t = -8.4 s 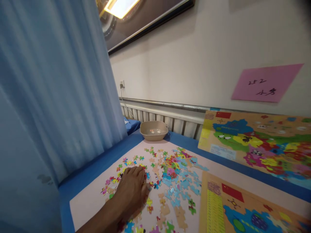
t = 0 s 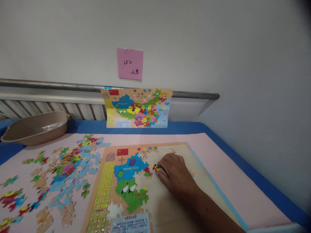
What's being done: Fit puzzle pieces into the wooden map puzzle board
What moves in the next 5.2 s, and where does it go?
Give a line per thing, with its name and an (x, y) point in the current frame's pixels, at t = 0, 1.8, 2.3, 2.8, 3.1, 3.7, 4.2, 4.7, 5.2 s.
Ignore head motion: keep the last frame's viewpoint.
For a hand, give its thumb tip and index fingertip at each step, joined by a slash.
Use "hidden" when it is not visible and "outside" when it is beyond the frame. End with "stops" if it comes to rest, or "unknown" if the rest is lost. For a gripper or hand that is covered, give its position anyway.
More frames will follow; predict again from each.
right hand: (158, 170)/(158, 169) (156, 176)/(155, 174) (155, 175)/(155, 174) (156, 176)/(156, 173) (156, 177)/(157, 174) (155, 178)/(157, 175) (156, 177)/(157, 175) (159, 176)/(158, 175) (154, 179)/(151, 178)

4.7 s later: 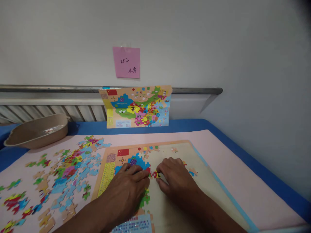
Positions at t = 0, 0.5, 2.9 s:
red and yellow puzzle piece: (156, 175) hidden outside
right hand: (161, 176)/(159, 175) (155, 180)/(153, 179) outside

